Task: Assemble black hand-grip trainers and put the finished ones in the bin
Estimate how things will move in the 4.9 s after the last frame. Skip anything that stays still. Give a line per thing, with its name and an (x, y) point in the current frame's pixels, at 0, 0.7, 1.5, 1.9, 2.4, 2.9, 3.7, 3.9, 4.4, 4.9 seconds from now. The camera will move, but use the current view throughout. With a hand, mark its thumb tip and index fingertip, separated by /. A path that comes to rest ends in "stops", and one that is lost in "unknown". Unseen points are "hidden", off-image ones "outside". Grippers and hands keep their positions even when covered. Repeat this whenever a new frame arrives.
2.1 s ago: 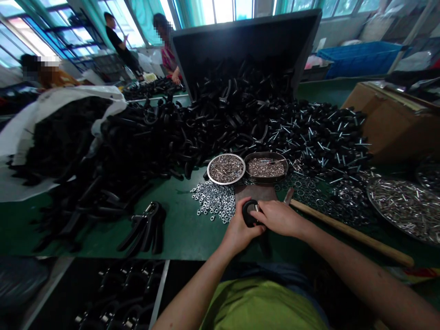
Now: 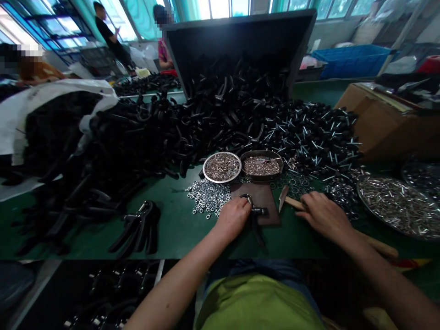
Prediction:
black hand-grip trainer: (252, 216) (249, 216) (248, 216) (244, 209) (249, 209) stops
wooden-handled hammer: (329, 220) (308, 243) (312, 233) (333, 228) (322, 221) stops
left hand: (247, 209)/(248, 211) (239, 222)/(247, 206) (237, 222)/(244, 204) (257, 223)/(253, 210) (250, 184)/(251, 180) (256, 166)/(256, 165) (255, 163)/(253, 166) (239, 179)/(238, 181) (241, 200)/(240, 202) (250, 204)/(248, 204)
right hand: (299, 210)/(302, 207) (299, 231)/(292, 232) (292, 225)/(285, 211) (302, 205)/(298, 200) (269, 168)/(270, 168) (269, 165)/(268, 164) (253, 183)/(255, 184) (247, 190)/(249, 190) stops

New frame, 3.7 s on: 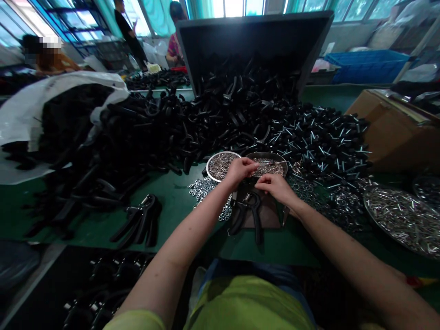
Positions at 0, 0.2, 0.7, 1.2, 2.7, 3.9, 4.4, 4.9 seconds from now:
left hand: (259, 165)/(257, 168) (242, 180)/(241, 182) (243, 201)/(242, 203) (251, 206)/(249, 206) (251, 205)/(250, 205) (251, 206)/(246, 202) (251, 206)/(246, 203) (248, 210)/(251, 209)
right hand: (256, 185)/(257, 186) (250, 191)/(251, 192) (249, 193)/(250, 193) (249, 190)/(253, 192) (248, 193)/(250, 193) (246, 191)/(251, 192) (248, 193)/(251, 193) (295, 217)/(297, 213)

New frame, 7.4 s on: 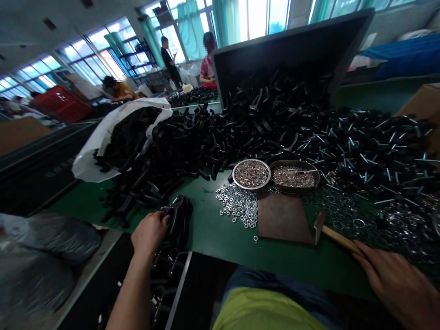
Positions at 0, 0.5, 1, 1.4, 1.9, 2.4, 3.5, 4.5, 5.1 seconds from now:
wooden-handled hammer: (364, 254) (378, 262) (381, 266) stops
black grip handle with spring fitting: hidden (230, 168) (213, 196) (213, 220) (250, 240) (250, 245) (258, 234) (271, 253) (279, 251)
small metal spring: hidden hidden hidden hidden (332, 184) (333, 184) (286, 234) (283, 236) (292, 231)
left hand: (169, 212)/(165, 211) (236, 175)/(234, 171) (214, 205)/(215, 192) (230, 218)/(227, 214) (252, 237)/(256, 235) (246, 242)/(256, 242) (284, 240)/(282, 235) (279, 244)/(283, 243) (298, 247)/(293, 246)
right hand: (362, 261)/(354, 243) (363, 240)/(355, 233) (364, 189)/(358, 189) (336, 178)/(328, 177) (340, 184)/(340, 180) (338, 187)/(342, 183) (289, 230)/(287, 224) (283, 232)/(284, 228) (285, 232)/(284, 230)

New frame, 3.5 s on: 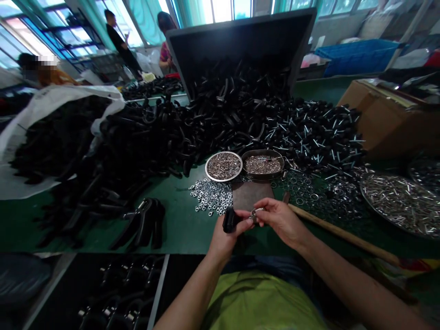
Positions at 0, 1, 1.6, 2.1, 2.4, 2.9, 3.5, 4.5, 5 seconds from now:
black grip handle with spring fitting: (230, 222) (243, 236) (250, 233) (248, 239) (243, 230) (251, 230) (247, 233) (237, 228) (234, 217)
small metal spring: (254, 216) (252, 219) (260, 213) (257, 217) (248, 207) (249, 208) (251, 209) (231, 204) (235, 195)
left hand: (253, 222)/(251, 218) (249, 227)/(253, 225) (265, 226)/(262, 226) (260, 228)/(256, 236) (248, 214)/(253, 222) (252, 211)/(258, 223) (240, 208)/(256, 222) (236, 209)/(239, 216) (246, 212)/(231, 206)
right hand: (256, 212)/(255, 208) (252, 215)/(253, 212) (252, 215)/(252, 214) (274, 188)/(273, 188) (270, 188)/(270, 189) (253, 213)/(252, 214) (302, 154)/(304, 150) (250, 214)/(244, 205) (250, 203)/(249, 207)

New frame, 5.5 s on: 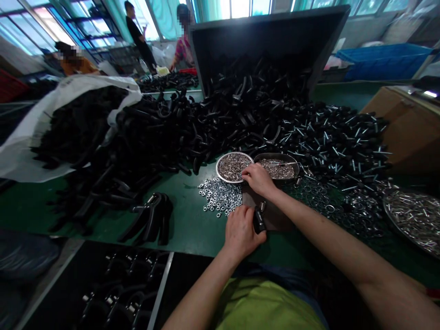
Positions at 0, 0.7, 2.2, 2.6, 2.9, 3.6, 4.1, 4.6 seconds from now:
wooden-handled hammer: (349, 244) (349, 244) (349, 244) (349, 244) (349, 244) (349, 244) (349, 244) (347, 231)
black grip handle with spring fitting: (258, 222) (257, 221) (252, 214) (248, 221) (250, 222) (257, 213) (259, 218) (260, 217)
small metal spring: (263, 206) (263, 207) (262, 207) (250, 198) (255, 198) (263, 198) (269, 208) (269, 207)
left hand: (261, 228)/(257, 214) (265, 233)/(256, 213) (265, 220)/(255, 203) (238, 200)/(246, 206) (242, 201)/(251, 208) (266, 213)/(262, 204) (268, 229)/(263, 208) (267, 229)/(259, 210)
right hand: (244, 176)/(243, 178) (255, 192)/(253, 193) (279, 167)/(277, 167) (263, 206)/(262, 205) (262, 208)/(261, 210) (268, 211)/(262, 206) (296, 216)/(294, 211) (325, 220)/(315, 208)

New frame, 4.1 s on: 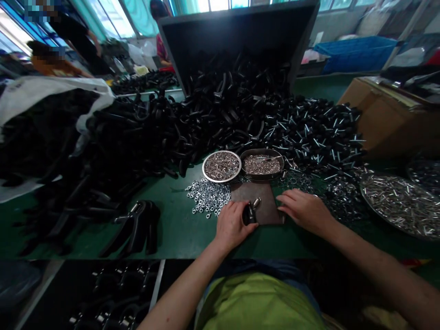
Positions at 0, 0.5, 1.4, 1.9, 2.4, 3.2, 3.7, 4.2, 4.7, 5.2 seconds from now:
wooden-handled hammer: (328, 228) (326, 219) (328, 222) (336, 221) (298, 219) (322, 217) (309, 209) stops
black grip handle with spring fitting: (247, 214) (248, 214) (247, 211) (248, 211) (248, 213) (241, 207) (250, 221) (246, 208) (264, 217) (269, 218)
small metal spring: (256, 204) (256, 202) (255, 201) (255, 200) (252, 198) (248, 194) (248, 203) (244, 195) (252, 195) (259, 195)
left hand: (257, 225)/(251, 204) (256, 224)/(247, 207) (257, 223)/(246, 205) (256, 223)/(247, 206) (255, 223)/(246, 206) (257, 213)/(240, 203) (246, 205)/(252, 213) (248, 202)/(248, 205) (241, 189)/(239, 194) (141, 165)/(146, 162)
right hand: (282, 209)/(280, 204) (307, 210)/(298, 200) (309, 216)/(305, 204) (303, 208)/(292, 189) (282, 211)/(274, 202) (303, 211)/(297, 199) (256, 205)/(255, 209) (262, 197)/(252, 199) (255, 199)/(254, 196) (257, 204)/(259, 206)

